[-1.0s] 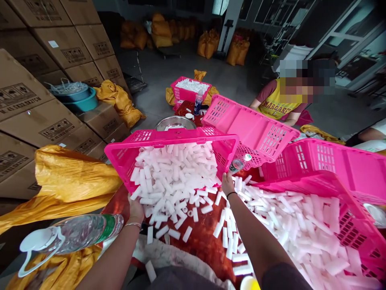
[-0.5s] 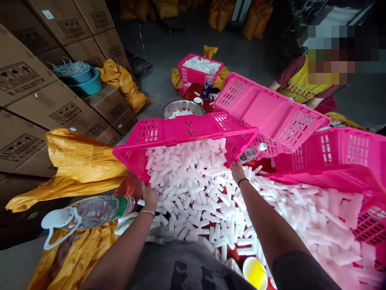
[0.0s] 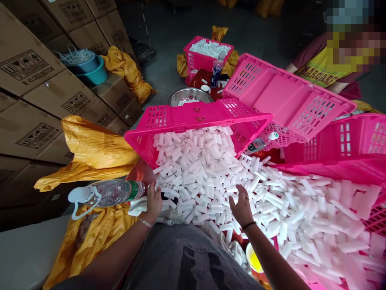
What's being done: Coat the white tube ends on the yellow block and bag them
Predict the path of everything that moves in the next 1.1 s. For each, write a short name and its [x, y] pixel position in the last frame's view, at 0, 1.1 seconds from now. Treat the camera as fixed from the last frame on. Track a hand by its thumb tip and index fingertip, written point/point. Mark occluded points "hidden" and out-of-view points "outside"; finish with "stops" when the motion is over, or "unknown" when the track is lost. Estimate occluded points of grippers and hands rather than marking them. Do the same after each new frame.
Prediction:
left hand: [160, 195]/[161, 188] [176, 203]/[180, 193]
right hand: [231, 196]/[235, 186] [219, 246]/[214, 240]

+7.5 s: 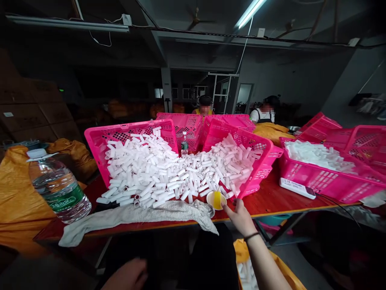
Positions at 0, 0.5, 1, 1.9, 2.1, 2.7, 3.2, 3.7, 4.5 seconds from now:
paper cup with yellow block: [216, 201] [213, 195] [200, 193] [194, 194] stops
right hand: [224, 203]/[232, 201] [207, 200]/[222, 194] [196, 201]/[208, 191] [192, 203]/[202, 195] [195, 206]/[203, 195] [202, 205]/[206, 200] [214, 211]/[214, 202] [224, 220]/[218, 212] [211, 197]/[212, 196]

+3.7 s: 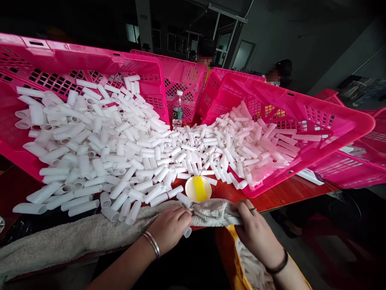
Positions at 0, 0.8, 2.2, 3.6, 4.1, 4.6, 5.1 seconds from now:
grey towel: [115, 233] [120, 232] [120, 223] stops
wide white tube: [186, 230] [196, 237] [189, 191] [189, 193] [193, 189] [229, 278] hidden
narrow white tube: hidden [225, 186] [203, 182] [207, 186] [213, 188] [239, 275] hidden
left hand: [184, 222]/[191, 226] [201, 232]/[202, 229] [196, 205]/[191, 187] [195, 208]/[191, 191] [189, 191]/[194, 185] [227, 281]/[225, 275] [180, 202]/[186, 199]
right hand: [242, 226]/[233, 214] [223, 193]/[222, 190] [212, 185]/[205, 181] [214, 190]/[209, 182] [219, 191]/[217, 184] [248, 258]/[245, 268] [204, 168]/[205, 171]

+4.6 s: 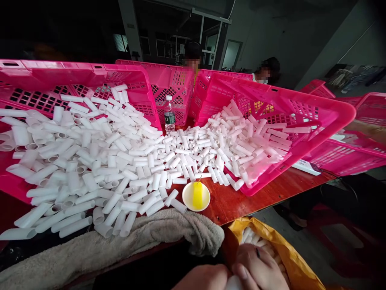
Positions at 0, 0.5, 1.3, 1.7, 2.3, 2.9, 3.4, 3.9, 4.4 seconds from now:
wide white tube: [179, 206] [181, 208] [187, 193] [186, 192] [185, 191] [186, 190] [198, 200] hidden hidden
narrow white tube: hidden hidden [201, 189] [201, 191] [200, 191] [202, 189] [213, 200] hidden hidden
left hand: [227, 289]/[226, 282] [176, 209]/[182, 205] [196, 217]/[191, 189] [195, 216]/[190, 186] [195, 216]/[191, 186] [191, 197]/[189, 189] [194, 205]/[197, 198] [179, 187]/[183, 183] [176, 175]/[181, 170]
right hand: [245, 263]/[243, 274] [199, 171]/[200, 173] [211, 195]/[202, 188] [209, 194]/[205, 182] [209, 196]/[205, 191] [213, 197]/[206, 195] [218, 195]/[214, 198] [258, 219]/[258, 223] [215, 174]/[213, 165]

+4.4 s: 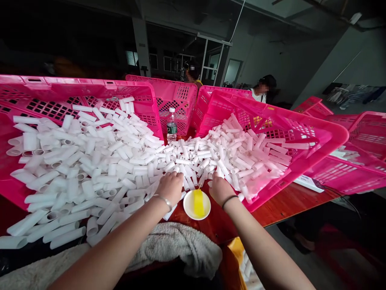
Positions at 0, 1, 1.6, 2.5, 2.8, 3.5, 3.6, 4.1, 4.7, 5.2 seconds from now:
paper cup with yellow block: [197, 205] [186, 218] [189, 218] [189, 217] [189, 217] [189, 217] [189, 217] [189, 217] [188, 219] [188, 220]
wide white tube: [169, 212] [178, 205] [178, 207] [179, 207] [171, 198] [190, 226] [190, 227] [174, 221] [179, 212] [179, 213]
narrow white tube: hidden [196, 214] [195, 216] [195, 217] [201, 211] [206, 226] [207, 228] [199, 210] [192, 218] [195, 219]
left hand: [175, 186]/[181, 182] [179, 237]/[182, 209] [185, 241]/[184, 208] [185, 243]/[183, 209] [175, 206]/[179, 196] [183, 226]/[190, 215] [184, 228]/[191, 218] [176, 226]/[175, 215] [182, 240]/[184, 205] [183, 242]/[183, 205]
right hand: [215, 187]/[213, 177] [202, 220]/[199, 215] [201, 221]/[196, 212] [202, 222]/[198, 216] [207, 217]/[205, 210] [207, 223]/[204, 228] [208, 225]/[204, 230] [205, 215]/[202, 206] [202, 223]/[196, 222] [199, 227]/[196, 213]

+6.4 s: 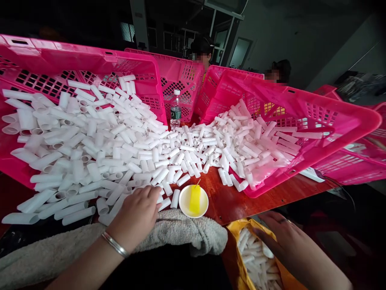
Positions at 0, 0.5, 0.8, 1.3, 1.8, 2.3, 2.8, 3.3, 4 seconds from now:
wide white tube: hidden hidden hidden [164, 201] [169, 214] [186, 197] [188, 197] [191, 202] hidden
narrow white tube: [223, 176] [219, 175] [204, 197] [203, 195] [203, 198] [199, 206] [203, 204] [210, 204] hidden
left hand: [159, 203]/[165, 194] [150, 205]/[159, 200] [153, 202]/[161, 202] [167, 208]/[168, 194] [166, 215]/[173, 208] [192, 223]/[191, 189] [192, 225]/[191, 190] [187, 205]/[191, 198] [158, 209]/[164, 200]
right hand: [259, 229]/[254, 226] [218, 179]/[222, 179] [208, 204]/[204, 196] [210, 202]/[204, 189] [208, 202]/[204, 191] [211, 212]/[203, 208] [211, 209]/[208, 199] [218, 208]/[213, 200] [255, 239]/[257, 239]

